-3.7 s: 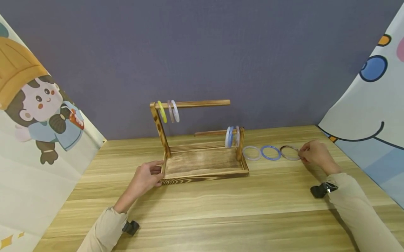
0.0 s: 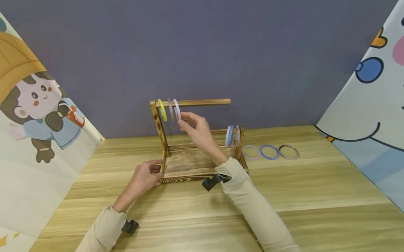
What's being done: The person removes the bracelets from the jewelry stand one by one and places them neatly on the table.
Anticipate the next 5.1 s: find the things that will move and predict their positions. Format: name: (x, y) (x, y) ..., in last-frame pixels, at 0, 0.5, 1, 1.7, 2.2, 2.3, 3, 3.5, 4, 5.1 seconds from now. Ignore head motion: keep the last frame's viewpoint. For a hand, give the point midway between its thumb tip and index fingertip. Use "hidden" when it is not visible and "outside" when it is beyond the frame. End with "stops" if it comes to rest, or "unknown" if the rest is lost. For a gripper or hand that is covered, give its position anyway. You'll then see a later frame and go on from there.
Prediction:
white bracelet: (177, 110) (184, 108) (193, 109) (203, 108) (209, 108) (211, 108) (218, 108) (231, 108) (249, 114) (258, 154)
right hand: (178, 118) (185, 116) (194, 115) (205, 112) (212, 113) (213, 113) (222, 113) (235, 112) (254, 118) (269, 150)

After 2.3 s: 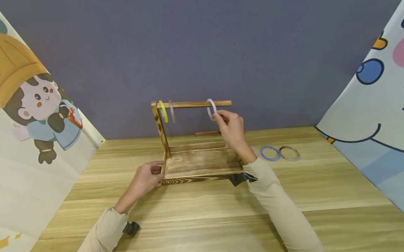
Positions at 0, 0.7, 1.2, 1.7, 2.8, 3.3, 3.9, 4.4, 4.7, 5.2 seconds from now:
white bracelet: (211, 109) (220, 109) (232, 110) (250, 116) (260, 155) (259, 162) (259, 166) stops
right hand: (214, 114) (223, 114) (236, 114) (255, 119) (270, 151) (270, 157) (269, 163) stops

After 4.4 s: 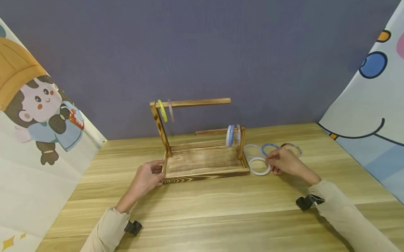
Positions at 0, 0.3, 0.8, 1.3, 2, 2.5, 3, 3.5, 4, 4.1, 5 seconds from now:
right hand: (269, 162) (268, 163) (269, 163) (269, 162) (270, 156) (259, 148) (243, 146) (222, 142) (209, 136) (206, 135) (188, 127)

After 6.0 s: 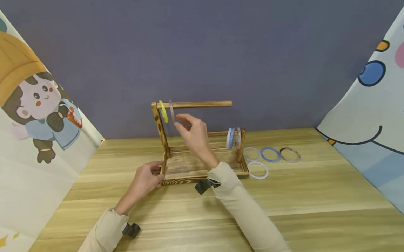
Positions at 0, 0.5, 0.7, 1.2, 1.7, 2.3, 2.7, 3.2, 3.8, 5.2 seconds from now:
translucent mauve bracelet: (172, 111) (172, 111) (175, 112) (177, 111) (182, 110) (187, 110) (191, 109) (199, 107) (211, 110) (243, 109)
right hand: (176, 119) (173, 120) (175, 119) (180, 118) (185, 116) (189, 116) (193, 114) (201, 113) (214, 115) (250, 113)

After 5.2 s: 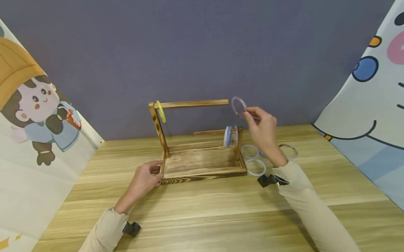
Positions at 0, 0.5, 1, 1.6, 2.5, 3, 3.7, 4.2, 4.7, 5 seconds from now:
translucent mauve bracelet: (239, 107) (246, 114) (254, 122) (262, 132) (270, 156) (275, 162) (277, 167) stops
right hand: (246, 111) (256, 117) (266, 124) (275, 130) (280, 151) (286, 157) (286, 163) stops

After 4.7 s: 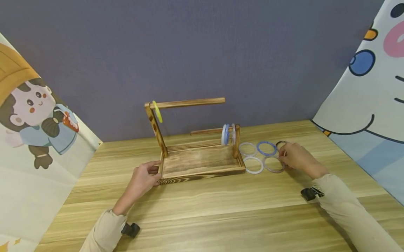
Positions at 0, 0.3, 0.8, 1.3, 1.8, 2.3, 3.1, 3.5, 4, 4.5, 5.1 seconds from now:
right hand: (283, 161) (282, 159) (278, 152) (268, 138) (256, 134) (235, 132) (200, 125) (185, 121) (172, 118) (159, 119) (163, 120)

